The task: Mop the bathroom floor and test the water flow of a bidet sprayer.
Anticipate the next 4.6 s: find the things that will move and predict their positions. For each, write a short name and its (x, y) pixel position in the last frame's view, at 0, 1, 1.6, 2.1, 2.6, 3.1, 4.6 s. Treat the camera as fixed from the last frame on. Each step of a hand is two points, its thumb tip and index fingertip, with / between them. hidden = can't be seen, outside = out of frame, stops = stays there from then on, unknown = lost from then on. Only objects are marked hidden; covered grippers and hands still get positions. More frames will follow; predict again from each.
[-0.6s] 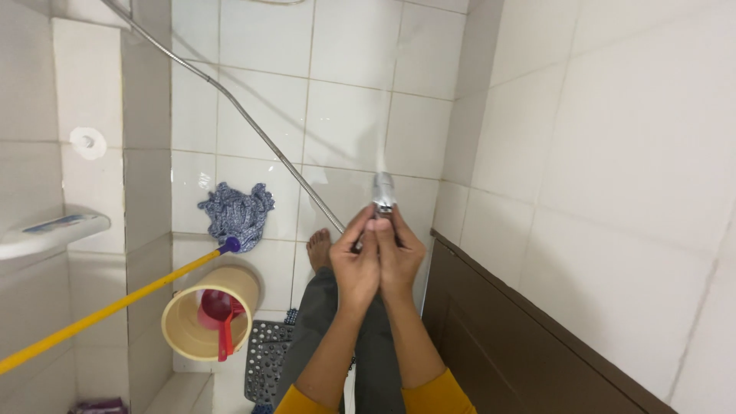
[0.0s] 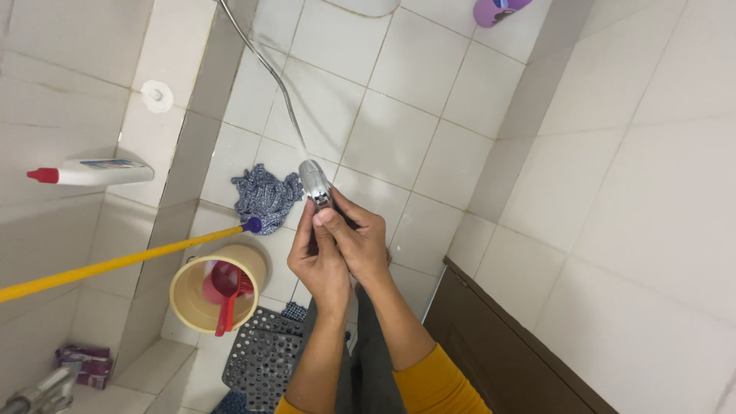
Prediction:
chrome bidet sprayer: (317, 189) (482, 240) (304, 182) (236, 216) (262, 177) (225, 137) (246, 30)
left hand: (321, 218)/(312, 200) (468, 252)/(472, 241) (303, 208)/(301, 192) (242, 245)/(236, 229) (272, 216)/(258, 194) (236, 175)/(222, 154) (241, 67)/(236, 46)
right hand: (320, 213)/(326, 187) (480, 255)/(478, 245) (307, 201)/(315, 184) (244, 236)/(249, 220) (279, 208)/(285, 176) (239, 167)/(246, 136) (247, 57)/(268, 46)

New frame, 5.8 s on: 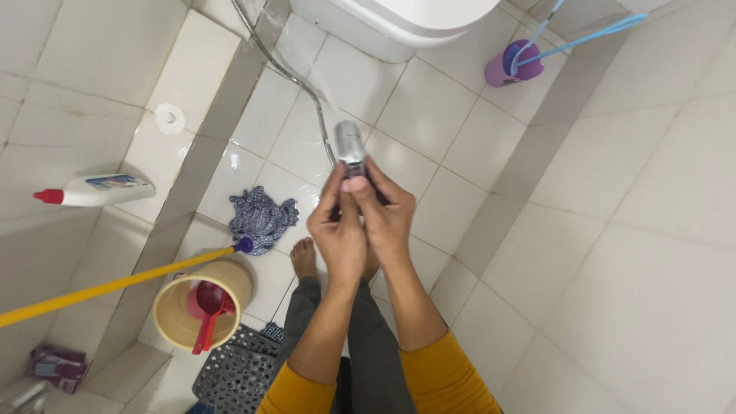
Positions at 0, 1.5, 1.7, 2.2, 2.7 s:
chrome bidet sprayer: (352, 153) (228, 192) (286, 151) (441, 18) (487, 100)
left hand: (348, 186)/(340, 163) (244, 226)/(228, 208) (289, 189)/(275, 167) (424, 77)/(414, 38) (464, 140)/(464, 111)
right hand: (351, 184)/(360, 159) (241, 222)/(244, 192) (300, 182)/(307, 155) (449, 62)/(446, 33) (480, 135)/(479, 110)

